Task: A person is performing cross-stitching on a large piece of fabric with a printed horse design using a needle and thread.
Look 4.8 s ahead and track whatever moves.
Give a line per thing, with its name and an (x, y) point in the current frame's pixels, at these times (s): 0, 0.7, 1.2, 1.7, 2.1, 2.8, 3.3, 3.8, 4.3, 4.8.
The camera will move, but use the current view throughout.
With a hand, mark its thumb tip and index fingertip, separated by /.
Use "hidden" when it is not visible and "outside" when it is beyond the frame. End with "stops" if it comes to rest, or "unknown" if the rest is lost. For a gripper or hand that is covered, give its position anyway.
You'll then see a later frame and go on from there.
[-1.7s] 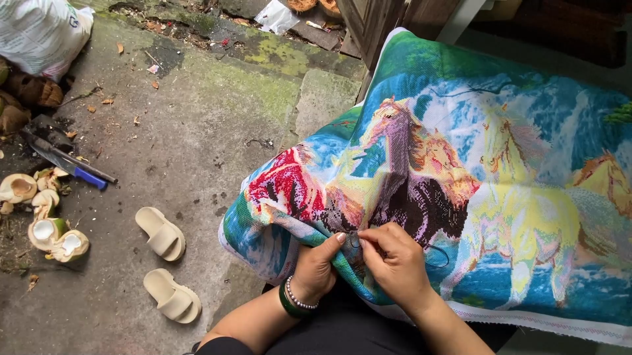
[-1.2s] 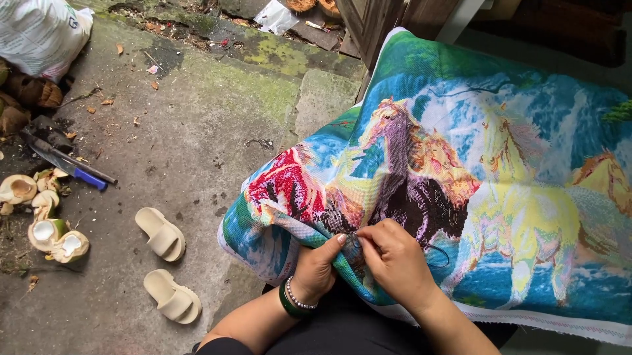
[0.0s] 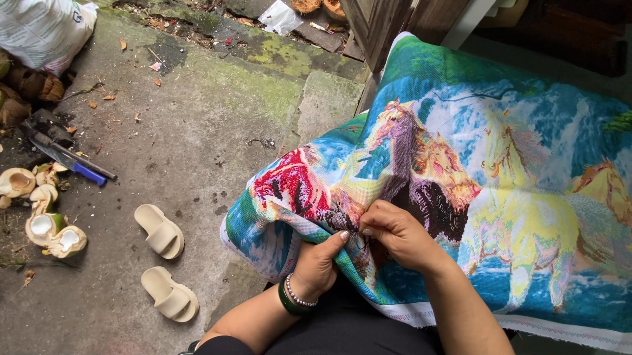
horse-print cross-stitch fabric: (446, 189) (447, 191) (448, 190) (450, 192) (451, 193) (453, 193) stops
needle with dark thread: (358, 232) (354, 233) (423, 287) (397, 268) (377, 253) (370, 255) (366, 252) (364, 252) (364, 253) (359, 248)
left hand: (347, 232)/(339, 207) (351, 234)/(344, 208) (337, 219)/(340, 208) (344, 225)/(349, 215) (358, 235)/(353, 215) (361, 242)/(356, 219) (361, 243)/(356, 220) (359, 246)/(357, 241) (363, 246)/(361, 253) (358, 237)/(353, 227)
right hand: (363, 227)/(360, 232) (369, 243)/(359, 230) (498, 314)/(478, 314) unknown

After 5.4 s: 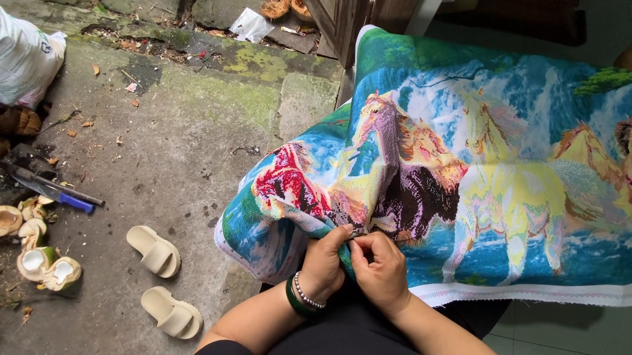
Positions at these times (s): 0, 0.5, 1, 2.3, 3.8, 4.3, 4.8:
horse-print cross-stitch fabric: (438, 172) (435, 166) (428, 159) (429, 171) (435, 169) (430, 171) (428, 168)
needle with dark thread: (351, 238) (360, 246) (418, 176) (428, 200) (610, 212) (376, 200) (362, 207)
left hand: (349, 227)/(343, 227) (326, 213)/(324, 199) (294, 265)/(282, 247) (370, 270)/(369, 231) (363, 270)/(371, 236) (318, 208)/(315, 183) (276, 278)/(271, 294)
right hand: (354, 243)/(356, 246) (363, 251)/(365, 246) (422, 178)/(426, 180) (450, 191)/(454, 192) outside (384, 196)/(385, 193) (366, 207)/(365, 206)

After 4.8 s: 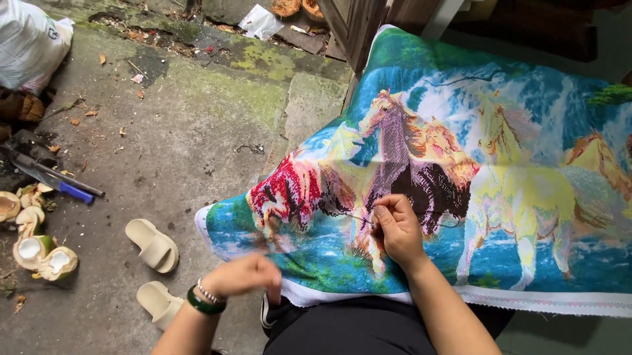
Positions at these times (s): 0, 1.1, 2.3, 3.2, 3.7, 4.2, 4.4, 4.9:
horse-print cross-stitch fabric: (444, 172) (456, 171) (456, 179) (454, 179) (453, 179) (455, 179) (453, 177) (451, 176)
needle with dark thread: (374, 209) (338, 245) (380, 236) (384, 245) (373, 246) (372, 245) (370, 243) (366, 236)
left hand: (284, 277)/(278, 292) (320, 225)/(330, 216) (362, 235)/(369, 229) (362, 236)/(371, 232) (360, 241)/(368, 231) (365, 233)/(377, 244) (363, 233)/(379, 233) (362, 225)/(369, 230)
right hand: (378, 209)/(378, 208) (329, 282)/(330, 252) (385, 243)/(385, 242) (387, 255)/(386, 249) (373, 254)/(376, 257) (372, 251)/(375, 256) (372, 249)/(373, 254) (366, 243)/(367, 245)

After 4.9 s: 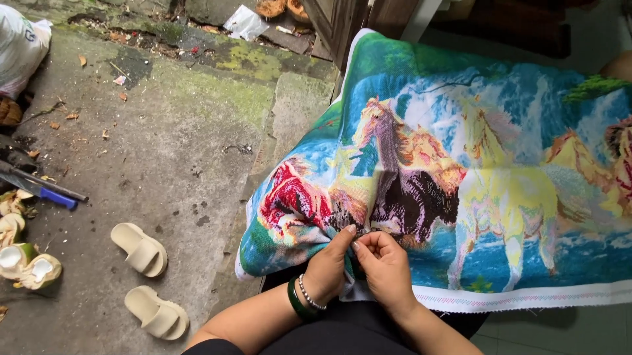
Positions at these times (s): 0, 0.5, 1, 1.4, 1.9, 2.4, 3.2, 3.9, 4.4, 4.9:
needle with dark thread: (355, 238) (349, 235) (345, 233) (344, 232) (345, 230) (344, 230) (345, 229) (348, 231) (362, 198) (439, 195)
left hand: (352, 227)/(358, 231) (346, 224)/(349, 228) (344, 225)/(343, 231) (344, 224)/(342, 229) (344, 222)/(342, 227) (344, 222)/(342, 226) (341, 223)/(341, 230) (342, 223)/(343, 229) (343, 224)/(356, 218) (340, 222)/(346, 222)
right hand: (356, 244)/(358, 246) (353, 243)/(355, 245) (350, 242)/(352, 245) (349, 240)/(350, 242) (349, 236)/(350, 240) (349, 238)/(351, 239) (349, 236)/(351, 235) (353, 243)/(356, 233) (373, 205)/(365, 205) unknown

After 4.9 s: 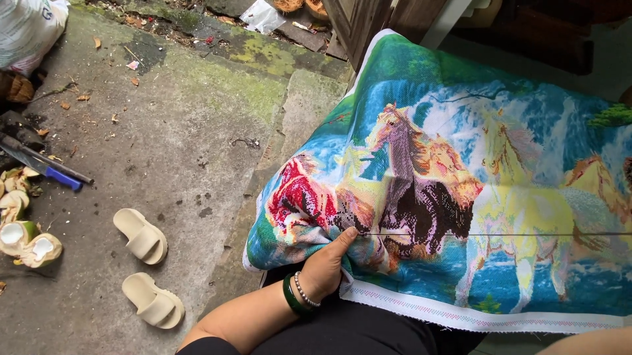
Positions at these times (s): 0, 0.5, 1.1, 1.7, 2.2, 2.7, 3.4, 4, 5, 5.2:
needle with dark thread: (461, 213) (581, 221) (363, 247) (362, 246) (358, 243) (356, 240) (356, 240) (357, 239) stops
left hand: (351, 229)/(357, 229) (354, 231)/(363, 231) (355, 232)/(365, 231) (356, 233)/(365, 234) (355, 232)/(364, 227) (353, 231)/(355, 232) (354, 231)/(353, 235) (355, 231)/(352, 236) (354, 231)/(351, 236) (348, 232)/(346, 238)

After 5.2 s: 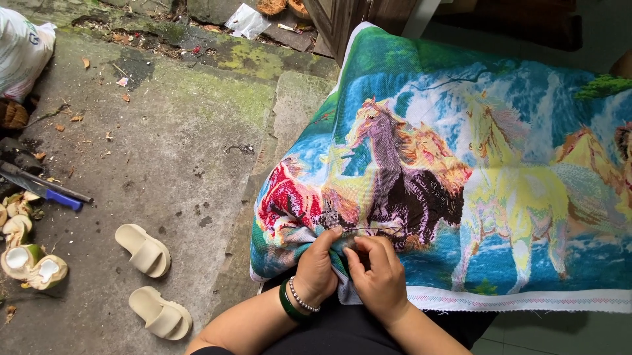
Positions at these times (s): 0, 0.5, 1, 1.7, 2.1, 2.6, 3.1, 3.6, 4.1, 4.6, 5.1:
left hand: (338, 230)/(337, 236) (340, 230)/(344, 230) (345, 232)/(361, 223) (341, 221)/(347, 227) (340, 223)/(349, 220) (345, 229)/(344, 250) (344, 231)/(349, 239) (344, 227)/(352, 223) stops
right hand: (349, 250)/(357, 241) (346, 254)/(364, 229) (357, 231)/(352, 221) unknown

